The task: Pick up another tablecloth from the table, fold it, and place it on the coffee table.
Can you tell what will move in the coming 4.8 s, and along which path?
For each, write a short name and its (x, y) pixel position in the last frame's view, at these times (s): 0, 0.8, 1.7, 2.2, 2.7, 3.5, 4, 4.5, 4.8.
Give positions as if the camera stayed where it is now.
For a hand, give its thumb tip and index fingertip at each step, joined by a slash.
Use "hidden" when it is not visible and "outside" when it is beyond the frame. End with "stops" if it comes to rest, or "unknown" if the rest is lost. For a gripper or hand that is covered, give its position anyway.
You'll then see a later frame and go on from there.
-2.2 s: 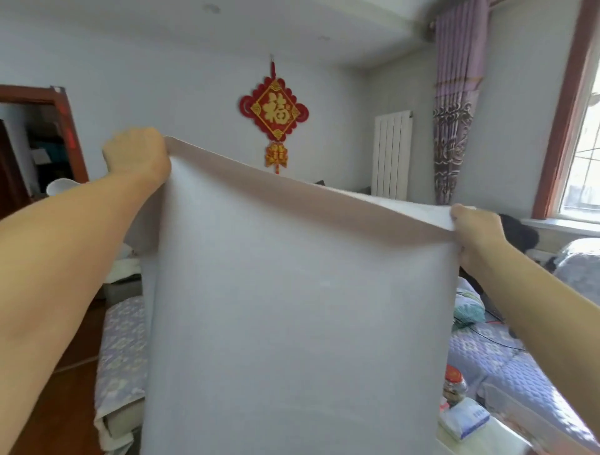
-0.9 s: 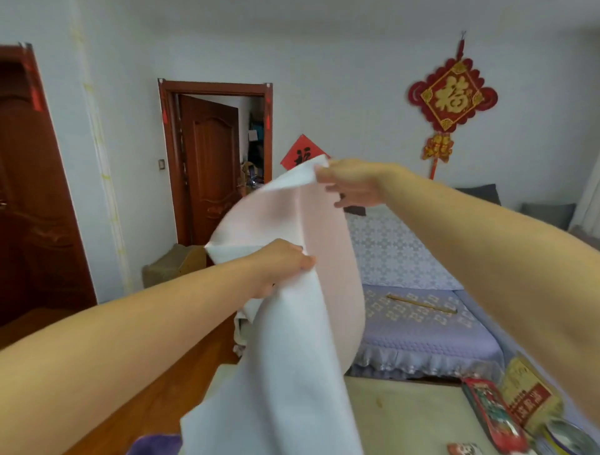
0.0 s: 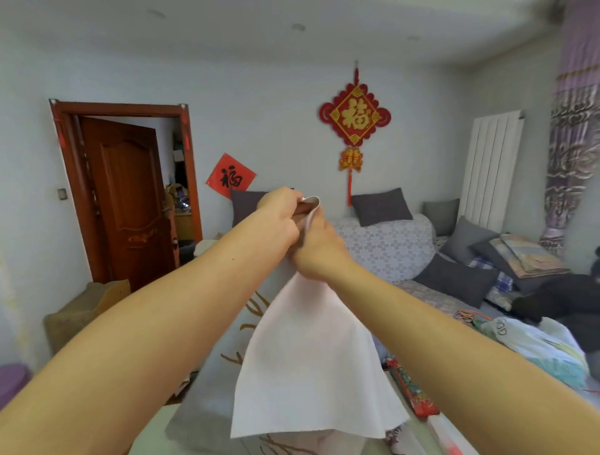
white marble-pattern tablecloth with gold lettering: (300, 366) (226, 325) (205, 234) (236, 277) outside outside outside (252, 300) (246, 226)
left hand: (300, 203)/(307, 202) (160, 266)/(194, 273) (103, 151)/(98, 151) (79, 240)/(38, 252) outside outside outside (106, 261)/(119, 257) (57, 191)/(74, 192)
right hand: (287, 248)/(314, 209) (261, 189)/(259, 195) (311, 138)/(312, 136) (357, 213)/(356, 206) outside outside outside unknown

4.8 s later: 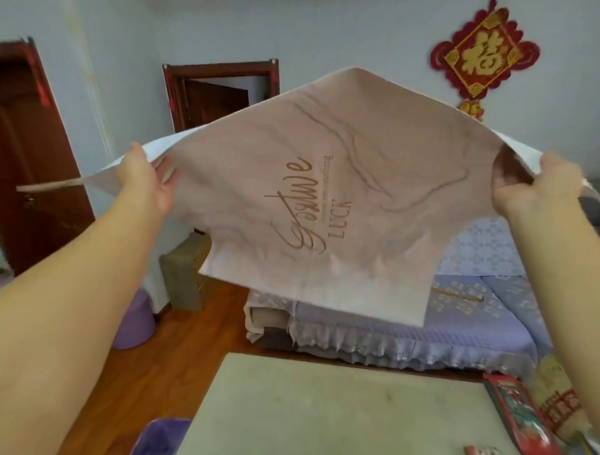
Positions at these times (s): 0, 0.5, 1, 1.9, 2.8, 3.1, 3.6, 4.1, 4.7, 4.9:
white marble-pattern tablecloth with gold lettering: (333, 197) outside outside outside (315, 447) (313, 440) (310, 441) outside outside outside
left hand: (138, 145)/(155, 147) outside outside outside outside/(248, 453) outside outside outside (243, 411)/(238, 400) (241, 407)/(237, 406)
right hand: (538, 162)/(530, 161) outside outside outside (340, 454)/(342, 446) outside outside outside (290, 414)/(299, 404) (302, 415)/(305, 416)

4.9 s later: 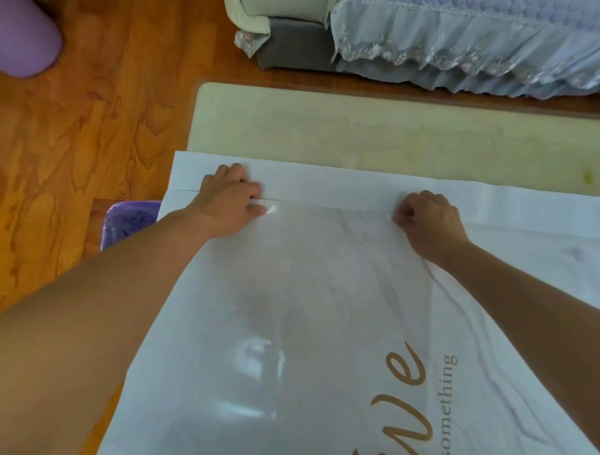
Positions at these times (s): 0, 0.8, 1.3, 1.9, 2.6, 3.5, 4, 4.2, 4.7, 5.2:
white marble-pattern tablecloth with gold lettering: (394, 328) (388, 305) (392, 306) (386, 316) (445, 317) (463, 326) (463, 325) (462, 324) (454, 325) (452, 325)
left hand: (264, 204)/(254, 198) (261, 206)/(242, 176) (259, 201)/(241, 171) (315, 216)/(307, 170) (495, 299)/(472, 224) (534, 299)/(499, 226) (530, 298)/(494, 227) (529, 297)/(492, 228) (514, 295)/(478, 229) (514, 294)/(476, 229)
right hand: (397, 215)/(404, 215) (408, 179)/(405, 180) (407, 174)/(403, 176) (505, 263)/(519, 240) outside outside outside outside outside outside

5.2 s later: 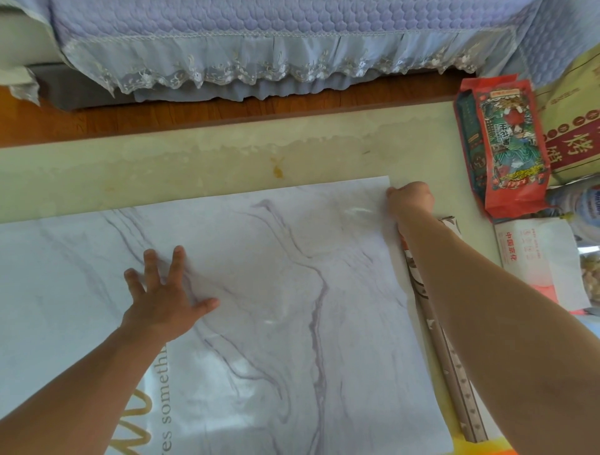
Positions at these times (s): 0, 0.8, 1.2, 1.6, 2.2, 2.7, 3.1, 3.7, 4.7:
white marble-pattern tablecloth with gold lettering: (187, 340) (186, 341) (187, 343) (186, 344) (182, 328) (171, 343) (187, 347) (209, 346) (156, 361)
left hand: (220, 298)/(178, 246) (221, 305)/(179, 249) (219, 306)/(177, 250) (218, 304)/(175, 248) (209, 335)/(186, 292) outside/(192, 422) outside/(179, 423) outside/(181, 422) outside/(162, 441)
right hand: (393, 190)/(397, 198) (396, 185)/(402, 197) (394, 186)/(401, 198) (398, 187)/(413, 186) (276, 411)/(286, 372) (251, 424)/(257, 393) (208, 451)/(213, 421) (381, 417)/(393, 393) (202, 451)/(222, 414)

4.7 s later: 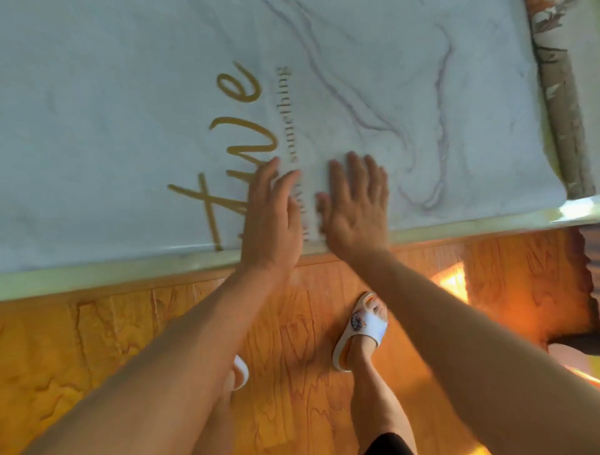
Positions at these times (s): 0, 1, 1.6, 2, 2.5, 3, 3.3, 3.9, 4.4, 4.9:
white marble-pattern tablecloth with gold lettering: (262, 117) (105, 116) (68, 110) (84, 103) (96, 116) (37, 121) (47, 115) (20, 81) (327, 67) (398, 89)
left hand: (286, 195)/(289, 172) (44, 240)/(24, 198) outside (93, 293)/(85, 242) outside outside outside outside (244, 246)/(211, 157) (293, 241)/(252, 179)
right hand: (325, 192)/(339, 167) (115, 207)/(133, 183) (112, 208)/(128, 183) (116, 206)/(131, 182) (112, 206)/(128, 183) (105, 212)/(126, 185) outside outside (431, 102)/(423, 108) (492, 157)/(482, 166)

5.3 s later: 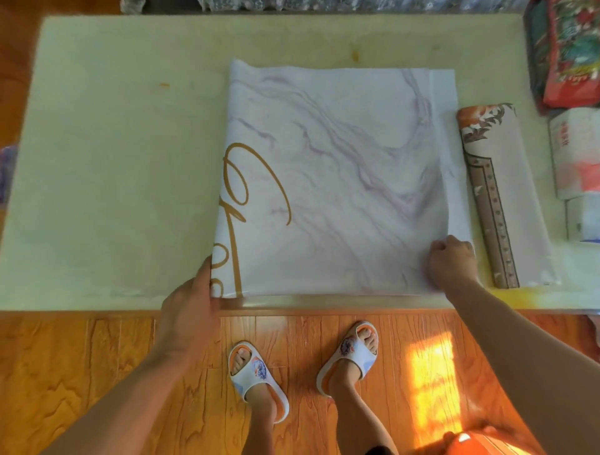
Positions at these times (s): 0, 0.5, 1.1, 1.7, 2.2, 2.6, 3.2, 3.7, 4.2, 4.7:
white marble-pattern tablecloth with gold lettering: (337, 183) (340, 186) (345, 188) (265, 182) (248, 180) (250, 179) (255, 186) (264, 179) (274, 151) (271, 144)
left hand: (213, 289)/(213, 254) (235, 288)/(213, 251) (237, 247)/(240, 263) (140, 236)/(130, 253) (172, 279)/(169, 254) (176, 275)/(172, 253) (173, 271)/(172, 243) (296, 103)/(293, 109) (330, 62)/(340, 41) (323, 58)/(300, 62)
right hand: (444, 244)/(441, 250) (458, 243)/(460, 244) (470, 246)/(472, 247) (379, 243)/(381, 252) (366, 238)/(370, 248) (371, 241)/(370, 249) (374, 154)/(372, 154) (360, 84)/(365, 81) (363, 86)/(367, 91) (369, 87)/(368, 90)

